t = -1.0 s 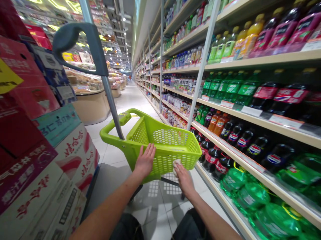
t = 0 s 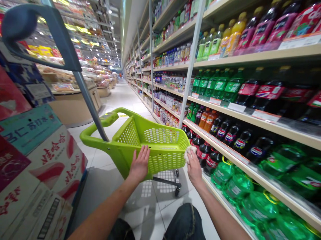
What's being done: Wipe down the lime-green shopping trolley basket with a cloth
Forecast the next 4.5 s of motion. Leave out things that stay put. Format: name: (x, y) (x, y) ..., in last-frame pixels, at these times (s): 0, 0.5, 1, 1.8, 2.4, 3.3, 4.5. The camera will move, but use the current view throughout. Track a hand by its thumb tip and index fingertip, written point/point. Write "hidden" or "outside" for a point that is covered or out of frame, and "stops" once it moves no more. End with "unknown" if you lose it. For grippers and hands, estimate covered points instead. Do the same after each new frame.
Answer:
small whitish cloth: (190, 153) (190, 157) (177, 164) (161, 157) (153, 163) (130, 158) (143, 143)
left hand: (144, 164)/(149, 150) (145, 164)/(150, 150) (145, 165)/(150, 151) (144, 165)/(149, 153) (132, 164)/(138, 151) (97, 163)/(101, 148) (100, 162)/(103, 143)
right hand: (190, 165)/(185, 157) (191, 166)/(187, 157) (179, 171)/(174, 163) (165, 168)/(158, 161) (157, 171)/(148, 163) (133, 165)/(125, 159) (146, 152)/(140, 147)

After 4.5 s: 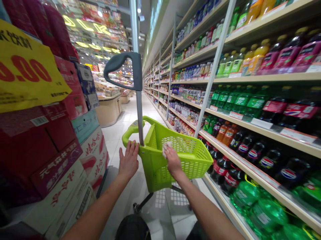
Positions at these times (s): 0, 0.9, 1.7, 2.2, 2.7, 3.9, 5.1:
lime-green shopping trolley: (168, 157) (171, 154) (170, 152) (173, 152) stops
small whitish cloth: (167, 148) (163, 146) (202, 152) (176, 147) (163, 170) (156, 112) (175, 147)
left hand: (135, 159)/(138, 143) (144, 156)/(146, 141) (144, 155)/(145, 142) (146, 157)/(149, 144) (147, 157)/(151, 144) (146, 153)/(150, 141) (153, 150)/(155, 142)
right hand: (169, 157)/(164, 151) (168, 156)/(162, 148) (202, 158)/(196, 151) (176, 155)/(171, 146) (164, 174)/(158, 168) (158, 124)/(152, 119) (179, 145)/(177, 137)

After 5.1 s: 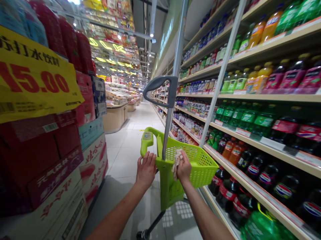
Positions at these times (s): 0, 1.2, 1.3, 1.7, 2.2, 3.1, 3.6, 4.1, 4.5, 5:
lime-green shopping trolley: (177, 167) (176, 168) (177, 168) (175, 169) (171, 166) (158, 163) (159, 159) stops
small whitish cloth: (177, 162) (176, 164) (187, 166) (165, 165) (172, 168) (167, 165) (176, 154) (164, 154) (172, 155) (178, 157)
left hand: (155, 164)/(156, 156) (152, 166)/(155, 158) (150, 164)/(153, 156) (149, 165)/(151, 159) (165, 177)/(169, 161) (163, 169)/(166, 154) (176, 156)/(176, 148) (160, 152)/(164, 148) (173, 164)/(176, 153) (175, 161)/(180, 155)
right hand: (182, 160)/(180, 151) (180, 170)/(175, 161) (184, 169)/(180, 161) (166, 171)/(162, 159) (170, 177)/(169, 163) (170, 172)/(164, 159) (175, 159)/(178, 144) (182, 160)/(180, 151) stops

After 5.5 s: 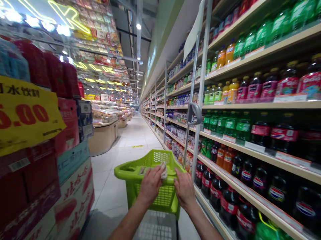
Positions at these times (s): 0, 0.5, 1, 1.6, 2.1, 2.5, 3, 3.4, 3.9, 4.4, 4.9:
lime-green shopping trolley: (152, 179) (152, 177) (153, 177) (155, 177) (157, 176) (158, 174) (159, 175) (160, 176) (159, 177) (161, 178) (163, 177)
small whitish cloth: (164, 171) (169, 173) (174, 176) (171, 174) (155, 171) (161, 171) (149, 169) (156, 171) (148, 171) (142, 171) (149, 171)
left hand: (157, 178)/(162, 169) (168, 179)/(172, 172) (169, 179)/(173, 172) (165, 180)/(170, 173) (152, 179)/(156, 171) (157, 178)/(161, 170) (149, 174)/(151, 166) (152, 178)/(157, 170) (145, 178)/(149, 169) (140, 176)/(143, 167) (149, 173)/(152, 165)
right hand: (176, 178)/(174, 169) (175, 179)/(174, 170) (177, 180)/(179, 165) (179, 181)/(181, 166) (174, 177)/(174, 165) (173, 177)/(174, 166) (176, 179)/(177, 167) (177, 180)/(177, 168) (177, 182)/(177, 170) (182, 181)/(181, 170) (184, 181)/(182, 169)

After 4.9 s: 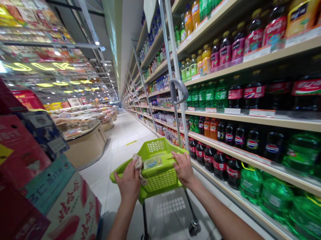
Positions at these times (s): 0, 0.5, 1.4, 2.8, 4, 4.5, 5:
small whitish cloth: (138, 166) (146, 161) (150, 160) (143, 164) (176, 158) (175, 154) (168, 161)
left hand: (140, 168)/(141, 159) (146, 165)/(148, 157) (148, 168)/(151, 159) (139, 174)/(142, 163) (139, 173)/(139, 166) (149, 172)/(146, 168) (154, 177)/(150, 171)
right hand: (175, 163)/(171, 153) (174, 163)/(171, 152) (174, 163)/(171, 152) (183, 160)/(180, 151) (176, 161)/(172, 157) (178, 158)/(173, 155) (173, 167)/(165, 163)

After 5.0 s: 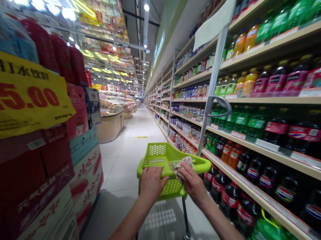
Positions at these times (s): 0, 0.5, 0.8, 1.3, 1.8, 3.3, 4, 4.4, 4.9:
lime-green shopping trolley: (168, 170) (166, 174) (165, 175) (166, 172) (163, 174) (164, 179) (164, 180) (164, 180) (165, 177)
small whitish cloth: (183, 167) (181, 166) (169, 167) (189, 161) (194, 165) (203, 173) (195, 203) (212, 185) (205, 185)
left hand: (166, 176)/(163, 169) (167, 179)/(158, 177) (171, 177)/(163, 175) (165, 178)/(155, 176) (172, 190)/(168, 174) (162, 197)/(162, 177) (186, 205)/(189, 196) (181, 196)/(182, 187) (159, 194)/(162, 177)
right hand: (186, 176)/(180, 168) (183, 172)/(179, 165) (173, 177)/(168, 169) (191, 163)/(188, 156) (198, 172)/(194, 164) (211, 181)/(204, 174) (199, 202)/(196, 190) (218, 195)/(211, 180) (211, 190)/(203, 180)

